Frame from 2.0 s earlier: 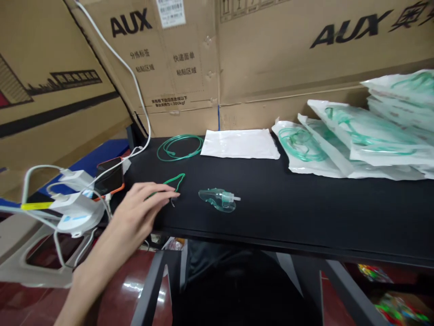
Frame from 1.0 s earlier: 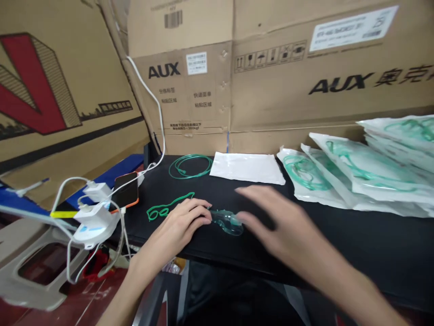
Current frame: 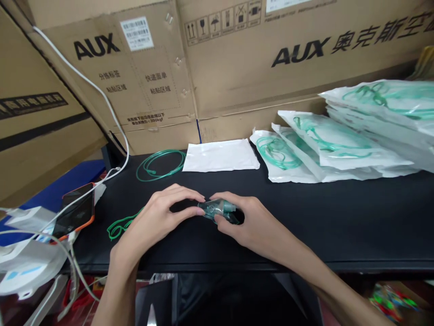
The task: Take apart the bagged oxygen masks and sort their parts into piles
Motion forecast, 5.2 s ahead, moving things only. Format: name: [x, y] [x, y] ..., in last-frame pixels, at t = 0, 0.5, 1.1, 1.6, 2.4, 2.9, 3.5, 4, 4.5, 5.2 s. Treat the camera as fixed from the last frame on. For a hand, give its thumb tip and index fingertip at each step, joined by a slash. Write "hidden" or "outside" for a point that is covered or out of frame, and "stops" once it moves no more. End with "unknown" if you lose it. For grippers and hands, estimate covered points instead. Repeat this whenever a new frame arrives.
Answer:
clear green oxygen mask: [218, 210] [219, 209] [222, 206] [222, 197] [226, 201] [229, 200] [230, 199] [232, 202] [237, 200] [233, 212]
small metal nose clip: hidden [203, 208] [204, 206] [206, 183] [220, 190] [220, 190] [222, 194] [223, 196] [231, 194] [229, 205]
left hand: [203, 210]/[206, 202] [203, 201]/[209, 202] [206, 199]/[207, 193] [204, 184]/[206, 197] [221, 198]/[223, 204] [216, 194]/[222, 192] [217, 195]/[223, 190] [219, 199]/[214, 203] [220, 195]/[225, 199] [217, 201]/[225, 213]
right hand: [217, 218]/[207, 207] [213, 214]/[206, 209] [213, 209]/[213, 201] [214, 208]/[211, 187] [223, 191]/[214, 182] [223, 197]/[226, 191] [224, 197]/[227, 194] [228, 198]/[228, 198] [244, 186]/[238, 192] [236, 193]/[232, 203]

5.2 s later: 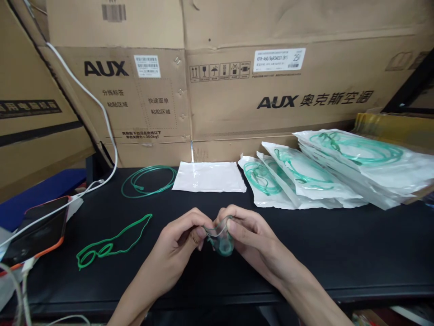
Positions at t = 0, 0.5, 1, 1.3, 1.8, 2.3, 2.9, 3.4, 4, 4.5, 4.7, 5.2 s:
clear green oxygen mask: [221, 239] [223, 245] [225, 242] [212, 226] [226, 233] [225, 230] [225, 223] [227, 218] [222, 214] [219, 214] [219, 215] [218, 218]
green elastic strap: [111, 246] [111, 246] [111, 246] [111, 246] [118, 237] [185, 223] [185, 210] [170, 221] [149, 242] [142, 248] stops
small metal nose clip: [218, 232] [217, 240] [216, 234] [209, 219] [223, 224] [221, 221] [223, 214] [229, 205] [223, 205] [219, 207] [219, 209] hidden
left hand: [206, 226]/[213, 239] [212, 232]/[210, 251] [220, 245]/[223, 256] [216, 223]/[219, 235] [117, 246]/[122, 233] [184, 234]/[193, 231] [209, 229]/[210, 227] [208, 221]/[210, 226] [211, 222]/[214, 226] [213, 226]/[208, 224] [216, 230]/[206, 225] [217, 230]/[209, 226]
right hand: [226, 222]/[221, 230] [228, 235]/[222, 235] [217, 224]/[213, 225] [215, 236]/[205, 210] [220, 239]/[216, 218] [218, 235]/[215, 215] [214, 232]/[216, 220] [223, 215]/[219, 208] [218, 217]/[214, 205] [213, 226]/[212, 201] [216, 228]/[227, 208] [216, 230]/[217, 229]

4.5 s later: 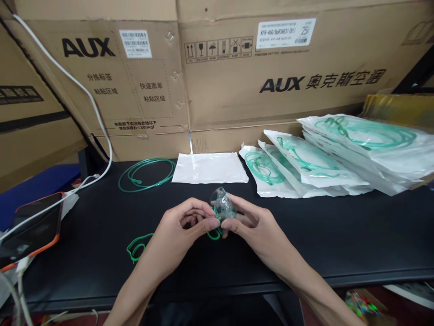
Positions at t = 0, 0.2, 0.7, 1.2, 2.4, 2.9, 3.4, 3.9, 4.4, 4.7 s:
clear green oxygen mask: [223, 206] [223, 207] [223, 210] [222, 212] [227, 225] [226, 222] [225, 216] [228, 214] [231, 208] [230, 208]
green elastic strap: [142, 244] [142, 246] [143, 245] [158, 231] [222, 234] [223, 233] [189, 222] [193, 220] [215, 220] [215, 214]
left hand: [217, 218]/[212, 216] [221, 222]/[210, 217] [221, 223]/[213, 218] [219, 214]/[220, 226] [221, 219]/[222, 233] [222, 218]/[224, 230] [154, 229]/[154, 237] [164, 234]/[161, 243] [207, 207]/[208, 215] [206, 209]/[202, 215]
right hand: [218, 219]/[215, 193] [221, 221]/[232, 199] [221, 223]/[223, 221] [222, 222]/[224, 230] [250, 192]/[251, 198] [236, 203]/[235, 202] [219, 226]/[214, 200] [221, 223]/[220, 205] [231, 210]/[231, 196] [231, 208]/[230, 196]

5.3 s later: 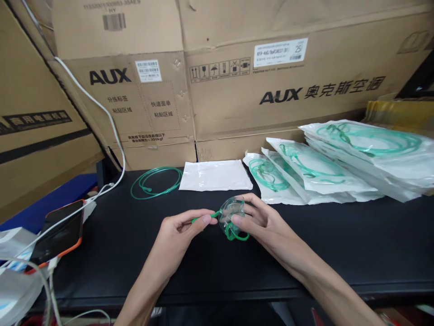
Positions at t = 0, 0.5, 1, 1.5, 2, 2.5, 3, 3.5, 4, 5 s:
clear green oxygen mask: [233, 216] [231, 220] [225, 225] [229, 228] [229, 227] [226, 228] [226, 227] [228, 232] [229, 219] [267, 203]
green elastic strap: [222, 223] [223, 227] [212, 231] [223, 227] [218, 236] [224, 230] [226, 227] [222, 218] [212, 215] [222, 217]
left hand: [211, 216]/[215, 213] [213, 215]/[215, 215] [213, 213]/[215, 221] [223, 220]/[228, 231] [223, 217]/[226, 237] [221, 220]/[219, 240] [221, 223]/[219, 245] [227, 227]/[223, 247] [228, 226]/[232, 225] [197, 227]/[198, 230]
right hand: [233, 216]/[231, 204] [228, 225]/[232, 208] [223, 245]/[226, 221] [227, 225]/[217, 215] [227, 226]/[224, 235] [239, 208]/[240, 214] [241, 205]/[240, 209] [233, 218]/[227, 205] [218, 228]/[217, 204] [248, 201]/[249, 196]

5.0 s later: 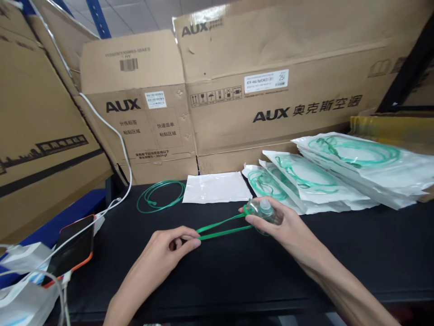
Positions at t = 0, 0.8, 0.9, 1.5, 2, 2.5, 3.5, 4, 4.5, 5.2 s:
clear green oxygen mask: [262, 214] [236, 236] [238, 234] [247, 229] [239, 264] [218, 265] [237, 239] hidden hidden [251, 238]
green elastic strap: [222, 228] [223, 235] [219, 239] [213, 238] [223, 266] [205, 266] [213, 262] hidden hidden [253, 265]
coiled green oxygen tubing: [161, 196] [161, 196] [161, 196] [162, 200] [183, 247] [184, 247] [186, 250] [192, 252] [212, 251] [214, 253]
left hand: [200, 239]/[201, 241] [224, 235]/[228, 254] [212, 227]/[219, 236] [172, 213]/[172, 216] [165, 250]/[176, 248] [166, 268]/[166, 268] [178, 263]/[182, 250] [169, 284]/[181, 278] [195, 279]/[201, 266] [218, 261]/[225, 255]
right hand: [245, 212]/[247, 208] [224, 240]/[219, 222] [226, 239]/[221, 222] [236, 233]/[234, 226] [233, 270]/[225, 266] [225, 273]/[213, 269] [221, 249]/[222, 248] unknown

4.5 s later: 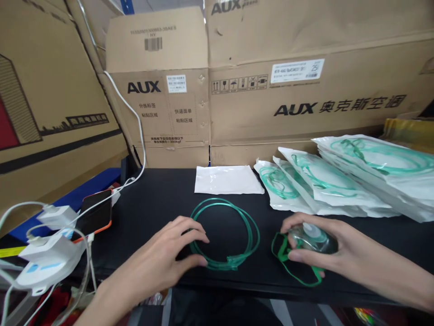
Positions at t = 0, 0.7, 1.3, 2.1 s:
clear green oxygen mask: hidden [262, 228] [260, 237] [252, 228]
coiled green oxygen tubing: [223, 234] [230, 234] [237, 232] hidden
left hand: [205, 256]/[211, 246] [228, 243]/[234, 239] [236, 231]/[242, 228] unknown

